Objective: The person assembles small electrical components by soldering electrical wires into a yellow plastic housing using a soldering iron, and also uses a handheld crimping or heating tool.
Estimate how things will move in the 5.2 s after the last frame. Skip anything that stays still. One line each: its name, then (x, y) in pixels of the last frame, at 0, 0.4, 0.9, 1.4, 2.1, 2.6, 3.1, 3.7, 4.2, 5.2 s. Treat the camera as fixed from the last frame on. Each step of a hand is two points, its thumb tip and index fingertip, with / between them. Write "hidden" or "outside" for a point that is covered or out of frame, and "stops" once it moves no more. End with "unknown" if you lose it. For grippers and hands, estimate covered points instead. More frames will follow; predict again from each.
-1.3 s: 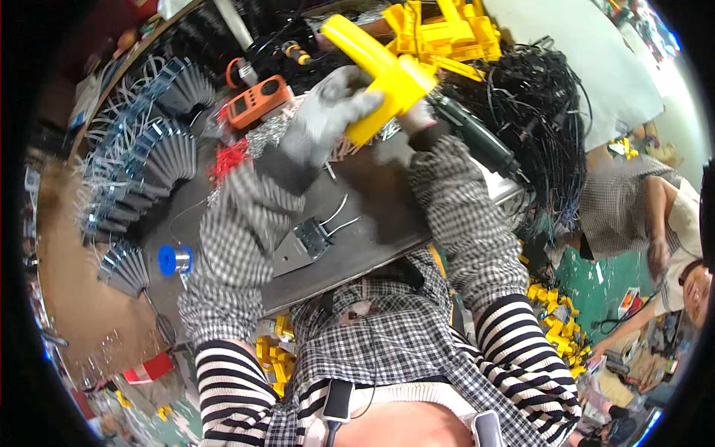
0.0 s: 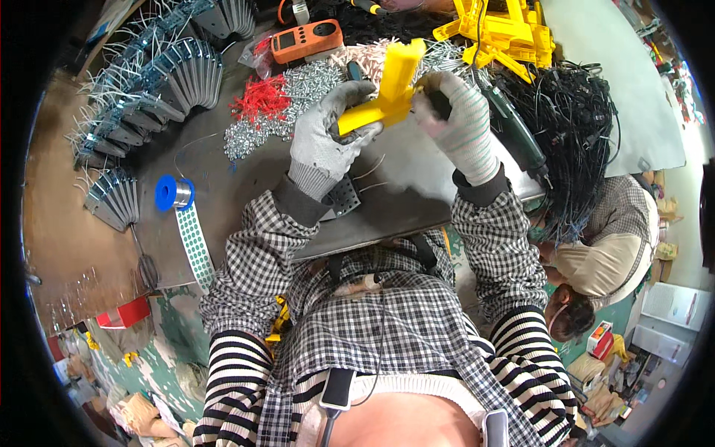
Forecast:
yellow plastic housing with handle: (391, 98) (370, 95) (367, 93) (398, 151) (374, 177) (373, 177) (372, 179) stops
grey perforated heating plate with wires: (333, 201) (333, 201) (333, 201) (324, 195) (325, 206) (322, 201) (315, 205) stops
dark green electric screwdriver: (514, 131) (514, 131) (514, 131) (514, 131) (514, 131) (514, 131) (513, 120) (472, 135) (459, 141) (458, 144)
left hand: (380, 128)/(372, 91) (367, 127)/(354, 87) (358, 124)/(348, 82) (359, 192)/(338, 129) (364, 216)/(342, 172) (364, 215)/(348, 159) (364, 204)/(378, 163) (360, 205)/(373, 160) (363, 207)/(374, 158) (330, 188)/(328, 180)
right hand: (419, 95)/(423, 82) (393, 100)/(392, 92) (379, 104)/(383, 95) (430, 153)/(411, 135) (407, 193)/(391, 165) (400, 192)/(390, 168) (508, 129)/(516, 104) (501, 104)/(487, 93) (483, 110)/(469, 109) (485, 114)/(472, 112)

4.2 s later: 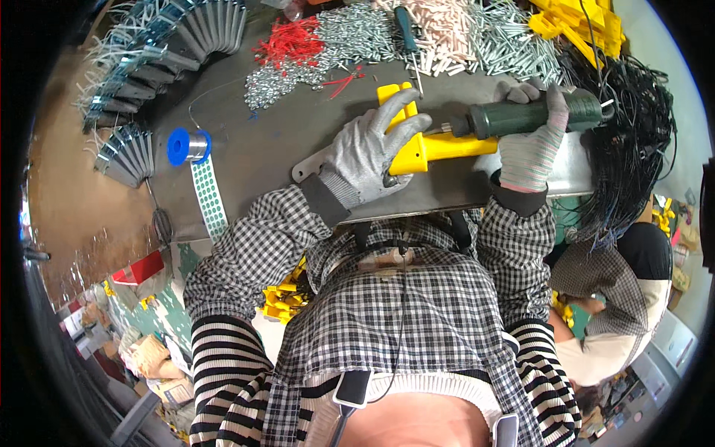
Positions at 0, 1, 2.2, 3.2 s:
dark green electric screwdriver: (523, 116) (520, 118) (524, 120) (547, 143)
left hand: (405, 171)/(425, 118) (370, 145)/(368, 136) (397, 174)/(378, 135) (318, 87)/(322, 75)
right hand: (555, 90)/(538, 84) (554, 93)/(538, 86) (556, 96)/(553, 90) (587, 124)/(569, 111)

